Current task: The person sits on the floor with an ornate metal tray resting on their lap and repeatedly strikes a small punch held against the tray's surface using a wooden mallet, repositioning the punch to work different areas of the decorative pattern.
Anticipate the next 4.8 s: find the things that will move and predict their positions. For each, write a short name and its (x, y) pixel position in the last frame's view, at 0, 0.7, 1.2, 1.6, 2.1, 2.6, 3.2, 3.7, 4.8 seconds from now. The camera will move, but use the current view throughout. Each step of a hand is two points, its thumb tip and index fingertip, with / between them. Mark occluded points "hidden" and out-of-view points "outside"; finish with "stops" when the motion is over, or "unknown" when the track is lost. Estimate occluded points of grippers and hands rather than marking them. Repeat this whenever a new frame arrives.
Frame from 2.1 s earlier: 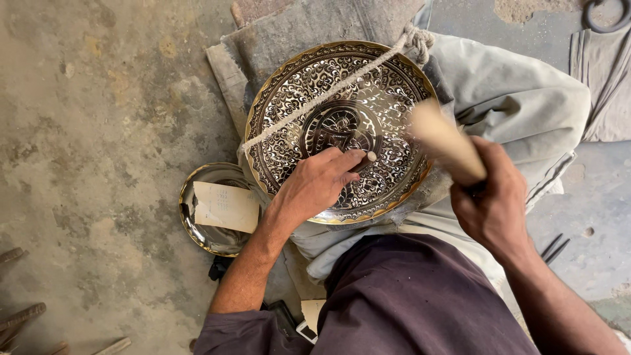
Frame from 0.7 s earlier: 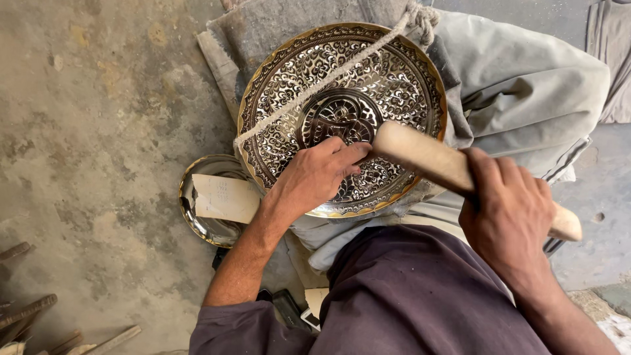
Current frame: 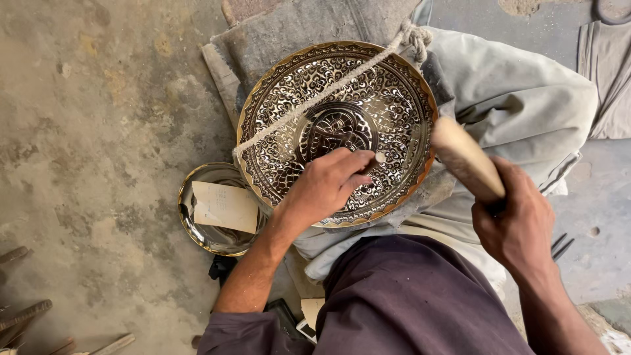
wooden mallet stick: (475, 170) (498, 163) (533, 144) (487, 179) (479, 182) (481, 173) (470, 184) (475, 201) (537, 141)
small metal punch: (376, 161) (397, 169) (394, 170) (387, 170) (386, 171) (386, 174) (386, 176) (380, 177) (387, 165)
left hand: (373, 179)/(378, 155) (387, 188)/(396, 163) (382, 191)/(390, 165) (374, 188)/(381, 167) (372, 186)/(381, 168) (366, 185)/(382, 168) (362, 189)/(381, 172) (363, 185)/(384, 170) (376, 184)/(383, 162)
right hand: (485, 197)/(491, 157) (508, 190)/(512, 156) (484, 193)/(507, 160) (481, 195)/(483, 158) (471, 200)/(479, 164) (466, 199)/(480, 163) (468, 202)/(481, 169) (472, 212)/(482, 175) (479, 185)/(504, 148)

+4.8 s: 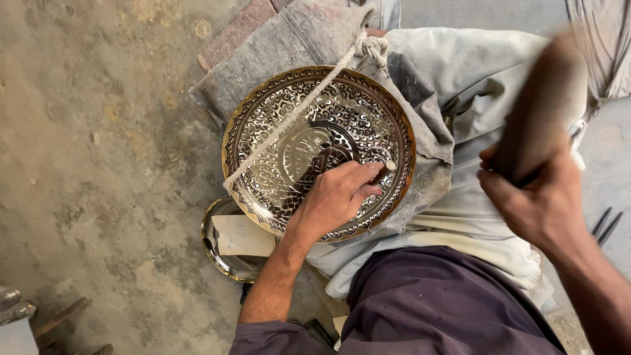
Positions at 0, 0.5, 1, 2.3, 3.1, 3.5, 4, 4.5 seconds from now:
wooden mallet stick: (534, 116) (481, 147) (496, 166) (491, 151) (454, 135) (415, 52) (407, 54) (470, 42)
small metal punch: (385, 170) (389, 170) (388, 173) (384, 169) (266, 198) (252, 207) (277, 239) (285, 221)
ornate engraved metal tray: (318, 154) (318, 154) (318, 154) (318, 154) (318, 154) (330, 146) (336, 136) (322, 147)
left hand: (379, 190)/(381, 167) (379, 188)/(385, 167) (377, 188)/(387, 166) (381, 190)/(382, 166) (289, 198)/(276, 189) (269, 208)/(256, 195) (284, 234)/(274, 230) (299, 217)/(284, 210)
right hand: (485, 173)/(501, 130) (484, 180)/(496, 141) (493, 179)/(495, 138) (507, 177)/(505, 135) (449, 174)/(462, 134) (424, 101)/(435, 73) (434, 95)/(437, 65) (460, 105)/(480, 72)

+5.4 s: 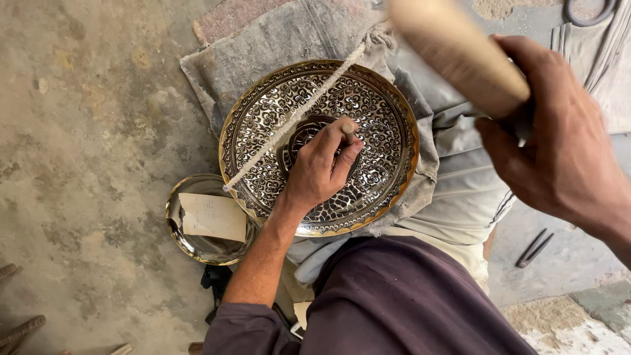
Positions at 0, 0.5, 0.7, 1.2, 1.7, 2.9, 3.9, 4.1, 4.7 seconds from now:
wooden mallet stick: (478, 71) (465, 60) (491, 56) (473, 85) (479, 88) (481, 88) (462, 88) (489, 78) (487, 96)
small metal punch: (348, 133) (348, 135) (349, 136) (349, 136) (350, 138) (352, 139) (356, 142) (357, 144) (364, 147)
left hand: (359, 144)/(356, 126) (358, 147)/(354, 131) (358, 147)/(354, 130) (360, 149)/(355, 127) (359, 151)/(355, 134) (360, 151)/(358, 137) (363, 155)/(360, 133) (364, 158)/(361, 131) (367, 164)/(366, 139)
right hand: (494, 118)/(508, 34) (485, 103)/(481, 34) (480, 106)/(482, 59) (474, 105)/(480, 49) (473, 96)/(465, 71) (476, 99)/(467, 71) (484, 117)/(477, 75) (485, 123)/(479, 82) (491, 135)/(480, 103)

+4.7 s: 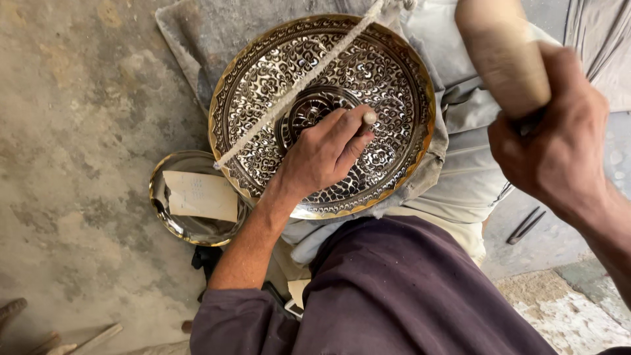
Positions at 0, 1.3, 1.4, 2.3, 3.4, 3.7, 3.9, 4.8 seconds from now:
wooden mallet stick: (510, 64) (481, 91) (473, 96) (471, 101) (478, 112) (453, 120) (476, 123) (457, 85)
small metal punch: (368, 121) (322, 139) (323, 136) (322, 147) hidden hidden (326, 142) (321, 159)
left hand: (370, 140)/(371, 113) (341, 137)/(330, 133) (341, 137)/(331, 134) (341, 140)/(332, 132) (339, 141)/(329, 132) (342, 139)/(332, 130) (339, 138)/(330, 126) (336, 143)/(323, 142)
right hand: (510, 109)/(502, 72) (517, 102)/(492, 49) (503, 99)/(453, 57) (422, 118)/(389, 69) (429, 122)/(398, 74) (440, 128)/(403, 79) (443, 126)/(411, 79) (401, 115)/(353, 70)

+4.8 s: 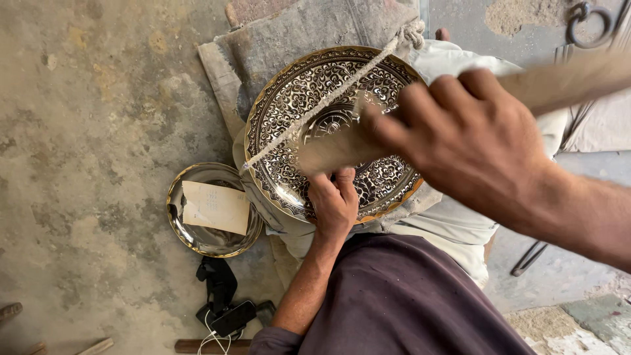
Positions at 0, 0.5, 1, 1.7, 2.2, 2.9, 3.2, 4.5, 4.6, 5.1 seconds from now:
wooden mallet stick: (458, 111) (459, 118) (462, 141) (391, 149) (416, 149) (498, 165) (511, 139) (443, 99) (433, 107) (433, 107)
small metal punch: (332, 177) (334, 177) hidden hidden hidden hidden hidden (335, 157) (333, 154) (337, 157)
left hand: (347, 163)/(335, 161) (350, 166)/(338, 162) (351, 165)/(338, 162) (334, 159)/(324, 154) unknown
right hand: (409, 136)/(370, 95) (407, 135)/(364, 95) (425, 151)/(386, 106) (380, 155)/(361, 115) (360, 154)/(362, 117) (475, 198)/(492, 186) (488, 178)/(516, 144) (420, 116)/(371, 80) (425, 115)/(376, 72) (408, 119)/(377, 87)

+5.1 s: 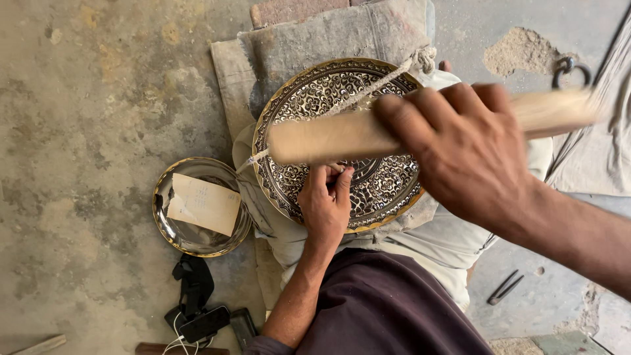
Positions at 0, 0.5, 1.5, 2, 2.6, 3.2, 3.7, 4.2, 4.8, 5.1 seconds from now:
wooden mallet stick: (434, 126) (461, 124) (437, 146) (456, 165) (471, 154) (440, 124) (416, 131) (447, 149) (446, 158) (444, 160)
right hand: (409, 135)/(384, 101) (411, 130)/(384, 94) (416, 153)/(396, 111) (432, 179)/(409, 127) (449, 159)/(428, 117) (412, 133)/(397, 101) (434, 138)/(405, 104) (434, 150)/(418, 115) (446, 160)/(410, 115) (450, 165)/(413, 121)

